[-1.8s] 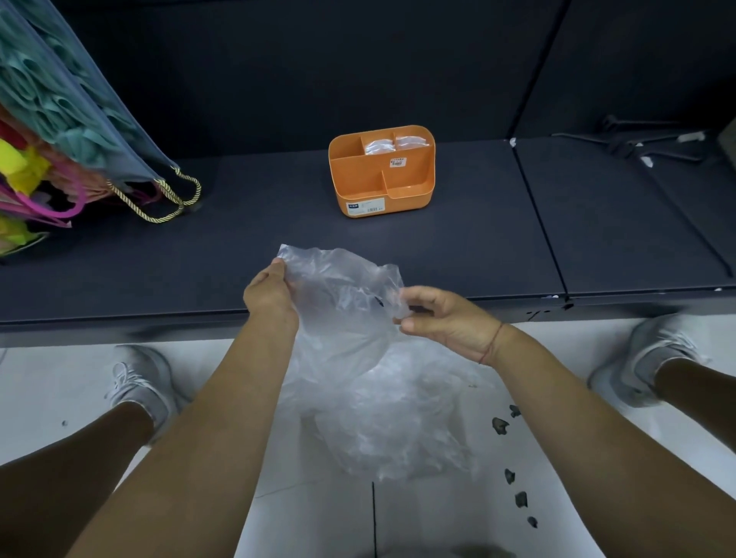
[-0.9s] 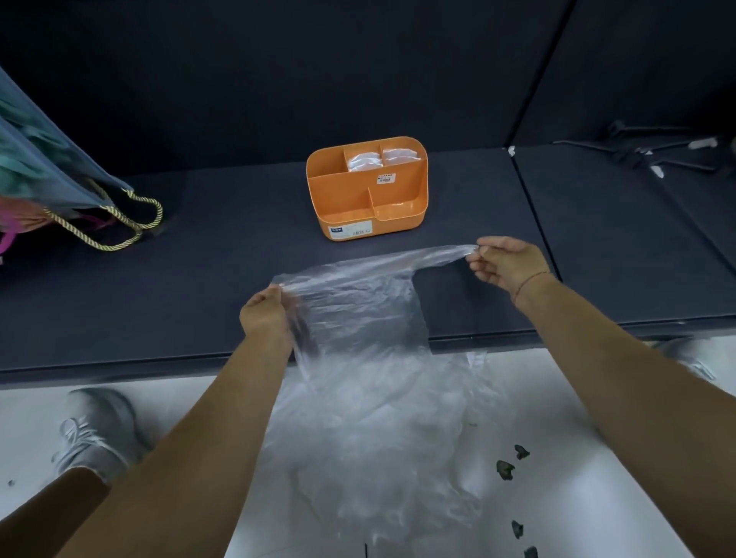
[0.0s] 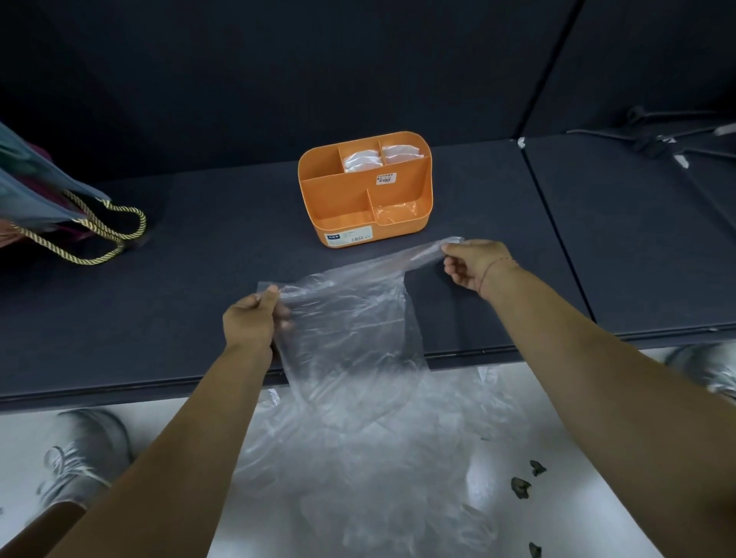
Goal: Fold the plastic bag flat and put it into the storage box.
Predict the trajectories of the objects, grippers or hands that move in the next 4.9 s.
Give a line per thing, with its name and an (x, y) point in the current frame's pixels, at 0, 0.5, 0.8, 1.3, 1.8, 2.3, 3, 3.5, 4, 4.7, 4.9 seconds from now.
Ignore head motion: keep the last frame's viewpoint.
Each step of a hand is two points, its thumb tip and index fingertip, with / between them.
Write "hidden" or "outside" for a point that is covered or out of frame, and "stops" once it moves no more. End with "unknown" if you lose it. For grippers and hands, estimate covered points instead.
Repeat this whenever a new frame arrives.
clear plastic bag: (350, 336) (354, 323) (356, 323) (364, 331) (370, 340) (361, 338) (360, 342) (383, 339) (400, 324) (380, 341) (387, 343)
left hand: (276, 284)/(274, 300) (390, 226)/(387, 208) (378, 213)/(384, 212) (382, 213)/(386, 216) (391, 213)/(394, 222) (397, 246)/(396, 250) (401, 254)/(388, 267) (305, 303)/(303, 304) (342, 330)/(340, 338) (327, 366)/(327, 379) (331, 359)/(337, 378)
right hand: (440, 247)/(445, 251) (400, 240)/(400, 235) (392, 247)/(396, 251) (383, 253)/(396, 250) (397, 227)/(395, 234) (422, 209)/(412, 235) (429, 229)/(430, 233) (498, 238)/(498, 241) (526, 258)/(507, 249) (448, 369)/(440, 381) (460, 374)/(464, 381)

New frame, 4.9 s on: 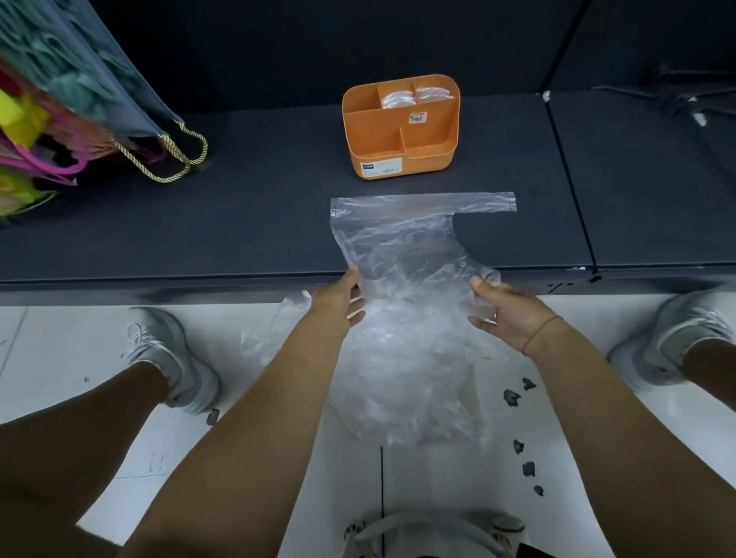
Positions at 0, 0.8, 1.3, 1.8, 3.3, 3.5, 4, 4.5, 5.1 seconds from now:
clear plastic bag: (408, 253) (405, 252) (388, 250) (388, 252) (399, 239) (392, 243) (388, 248) (401, 245) (397, 240)
left hand: (361, 265)/(364, 283) (342, 276)/(345, 294) (320, 280)/(325, 289) (324, 290)/(331, 300) (429, 256)/(412, 230) (360, 247)/(345, 238) (331, 289)/(332, 297) (342, 282)/(343, 296) (348, 228)/(340, 214)
right hand: (468, 280)/(471, 286) (509, 256)/(515, 269) (517, 260)/(527, 269) (512, 286)/(495, 278) (468, 252)/(470, 238) (477, 246)/(479, 241) (501, 266)/(504, 278) (540, 270)/(543, 267) (441, 220)/(452, 199)

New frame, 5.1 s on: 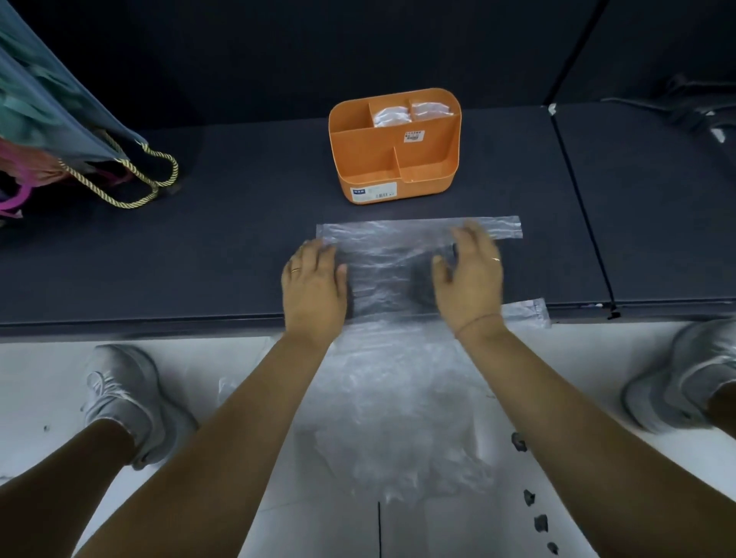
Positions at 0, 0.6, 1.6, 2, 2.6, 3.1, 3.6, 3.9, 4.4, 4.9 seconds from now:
clear plastic bag: (393, 276) (402, 269) (390, 271) (388, 272) (387, 277) (386, 265) (389, 250) (387, 252) (398, 243) (391, 255)
left hand: (337, 263)/(328, 245) (356, 253)/(332, 219) (299, 317)/(300, 323) (331, 310)/(332, 326) (312, 320)/(300, 306) (321, 309)/(326, 307) (314, 234)/(303, 266) (309, 228)/(301, 242) (358, 252)/(342, 220) (333, 256)/(308, 226)
right hand: (443, 255)/(455, 229) (461, 240)/(488, 210) (556, 312)/(556, 313) (527, 309)/(522, 321) (553, 322)/(548, 296) (535, 296)/(529, 295) (502, 215)/(503, 228) (501, 213)/(509, 221) (350, 247)/(369, 214) (476, 229)/(505, 202)

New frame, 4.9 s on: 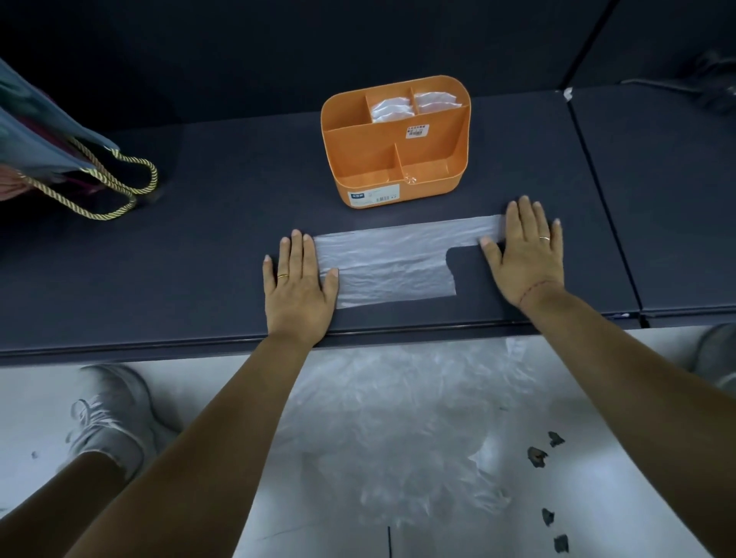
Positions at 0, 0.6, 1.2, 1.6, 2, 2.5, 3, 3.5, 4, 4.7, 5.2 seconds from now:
clear plastic bag: (393, 262) (394, 262) (394, 270) (398, 270) (396, 268) (411, 260) (417, 264) (416, 263) (415, 286) (389, 299) (361, 287)
left hand: (330, 267)/(302, 234) (397, 311)/(370, 263) (370, 314)/(374, 300) (314, 297)/(321, 295) (297, 266)/(301, 274) (349, 285)/(340, 256) (369, 306)/(345, 262) (430, 302)/(390, 256) (394, 323)/(384, 278) (428, 312)/(446, 307) (370, 285)/(389, 277)
right hand: (487, 233)/(518, 201) (446, 275)/(448, 288) (411, 321)/(401, 290) (451, 265)/(451, 277) (460, 233)/(459, 244) (361, 278)/(356, 242) (486, 267)/(514, 225) (501, 242)/(511, 239) (519, 299)/(518, 286) (484, 313)/(460, 276) (410, 321)/(403, 303)

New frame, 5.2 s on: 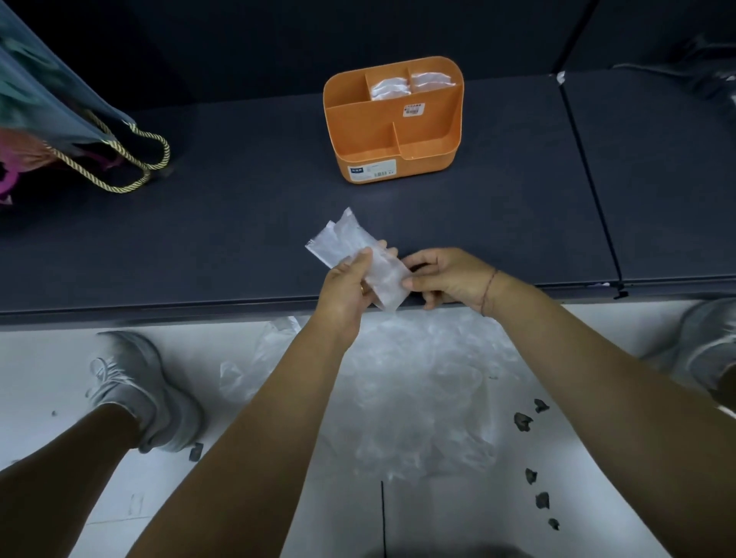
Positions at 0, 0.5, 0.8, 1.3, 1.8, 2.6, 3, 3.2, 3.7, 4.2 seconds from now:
clear plastic bag: (359, 255) (370, 274) (367, 268) (370, 266) (365, 256) (361, 261) (389, 275) (405, 272) (452, 211) (481, 183)
orange storage box: (393, 120) (393, 120) (393, 120) (393, 120) (393, 120) (393, 120) (393, 120) (393, 120) (393, 120) (394, 135)
left hand: (367, 252)/(385, 246) (317, 231)/(307, 224) (408, 320)/(380, 276) (368, 296)/(378, 276) (342, 260)/(342, 255) (373, 286)/(342, 252) (395, 252)/(388, 249) (397, 255)/(396, 254) (395, 191)/(398, 198) (404, 186)/(397, 169)
right hand: (404, 286)/(397, 271) (410, 298)/(409, 285) (409, 295)/(409, 284) (422, 301)/(387, 252) (380, 258)/(383, 264) (370, 258)/(377, 257) (391, 269)/(395, 242) (411, 262)/(413, 239) (462, 205)/(454, 206) (488, 181)/(482, 170)

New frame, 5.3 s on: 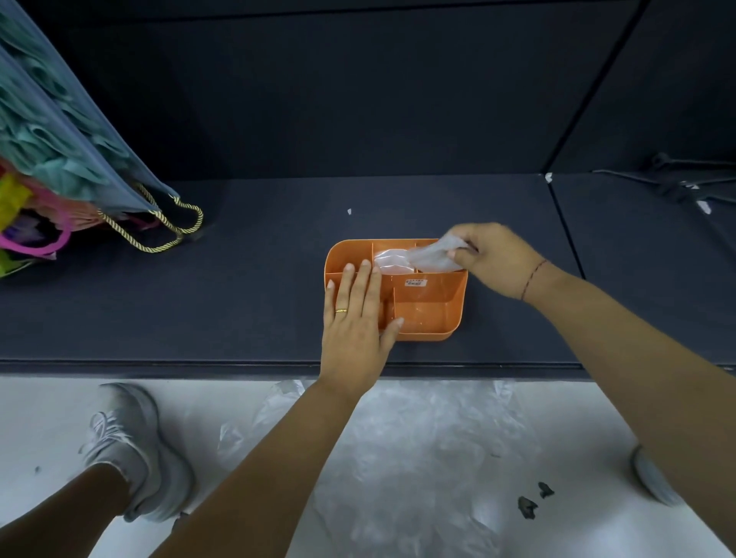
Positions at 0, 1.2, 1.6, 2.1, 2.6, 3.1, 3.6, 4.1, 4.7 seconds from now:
clear plastic bag: (437, 254) (438, 258) (442, 256) (447, 258) (446, 253) (440, 259) (434, 261) (453, 211) (453, 211)
orange storage box: (397, 289) (396, 289) (396, 289) (396, 289) (397, 289) (396, 288) (393, 290) (416, 240) (419, 197)
left hand: (403, 311)/(372, 267) (410, 316)/(374, 268) (410, 315)/(374, 267) (410, 316)/(374, 268) (411, 315)/(373, 267) (412, 318)/(374, 270) (389, 326)/(359, 272) (388, 280)/(393, 243) (387, 233)/(399, 199)
right hand: (450, 249)/(441, 257) (455, 248)/(432, 253) (465, 237)/(443, 251) (439, 260)/(437, 257) (445, 245)/(440, 238) (441, 249)/(441, 246) (437, 254)/(438, 254) (436, 396)/(441, 398) (411, 416)/(414, 414)

